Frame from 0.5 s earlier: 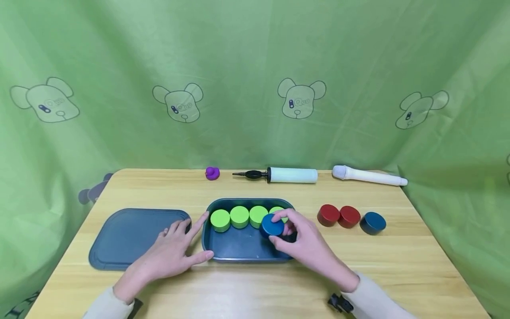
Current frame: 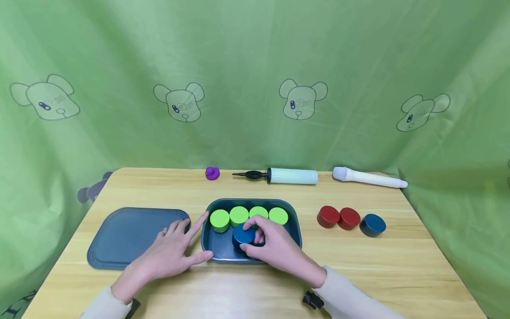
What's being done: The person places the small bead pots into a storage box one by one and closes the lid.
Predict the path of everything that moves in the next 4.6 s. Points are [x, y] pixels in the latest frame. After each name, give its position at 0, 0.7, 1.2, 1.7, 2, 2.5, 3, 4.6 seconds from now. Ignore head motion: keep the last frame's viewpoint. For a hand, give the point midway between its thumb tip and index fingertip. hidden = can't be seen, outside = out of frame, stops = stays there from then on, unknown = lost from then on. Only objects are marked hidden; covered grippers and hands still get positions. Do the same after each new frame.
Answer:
blue bead pot: [244, 236] [227, 239] [217, 239] stops
right hand: [255, 236] [238, 241] [239, 241] [244, 237] [249, 236] [287, 224] [348, 214] [379, 222]

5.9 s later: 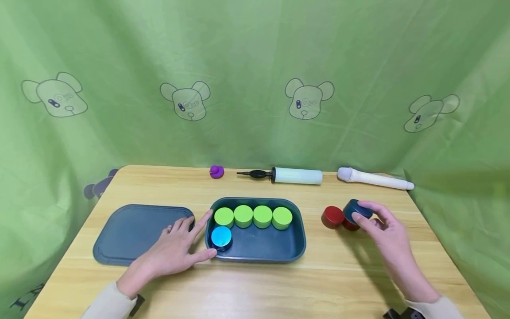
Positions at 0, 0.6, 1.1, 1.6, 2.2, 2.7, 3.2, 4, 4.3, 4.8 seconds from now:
blue bead pot: [358, 212] [326, 210] [301, 212] [270, 224] [249, 235] [245, 237] stops
right hand: [367, 207] [337, 207] [312, 210] [281, 223] [259, 236] [257, 240] [260, 234] [275, 231] [286, 227] [312, 218]

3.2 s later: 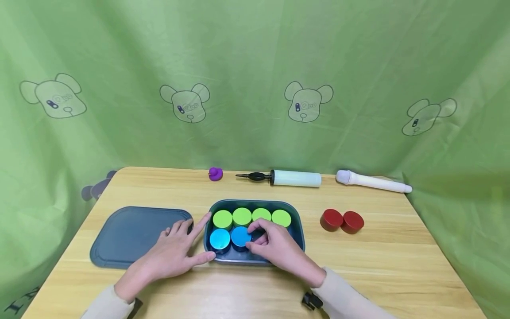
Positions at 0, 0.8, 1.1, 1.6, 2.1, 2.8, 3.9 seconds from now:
right hand: [259, 237] [274, 233] [284, 230] [311, 220] [338, 216] [361, 218] [363, 219]

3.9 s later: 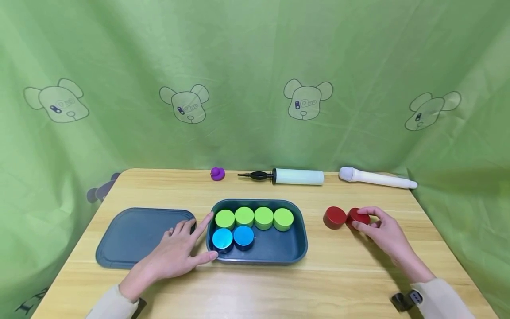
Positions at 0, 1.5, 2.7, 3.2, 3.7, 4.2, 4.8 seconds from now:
red bead pot: [358, 219] [347, 212] [281, 228] [269, 234] [266, 237] stops
right hand: [366, 217] [355, 211] [292, 230] [279, 236] [276, 240] [276, 239] [287, 232]

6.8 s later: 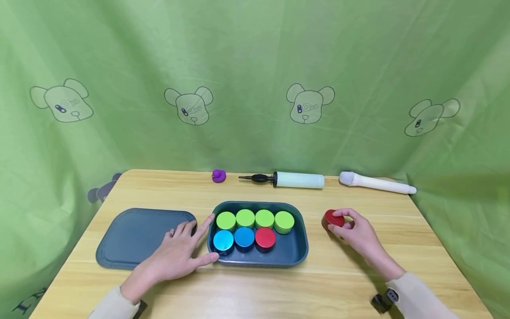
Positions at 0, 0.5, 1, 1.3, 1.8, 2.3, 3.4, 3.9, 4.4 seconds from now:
red bead pot: [333, 220] [327, 218] [314, 223] [303, 226] [292, 236] [289, 240] stops
right hand: [343, 221] [338, 218] [325, 223] [314, 227] [301, 236] [299, 243] [304, 234] [306, 231] [308, 231]

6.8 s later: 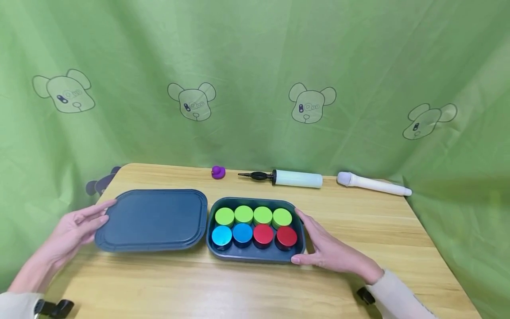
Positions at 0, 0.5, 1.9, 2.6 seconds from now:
dark blue box lid: [152, 220] [171, 216] [238, 209] [259, 205]
left hand: [127, 209] [144, 202] [209, 195] [226, 200]
right hand: [305, 229] [305, 224] [296, 203] [318, 200]

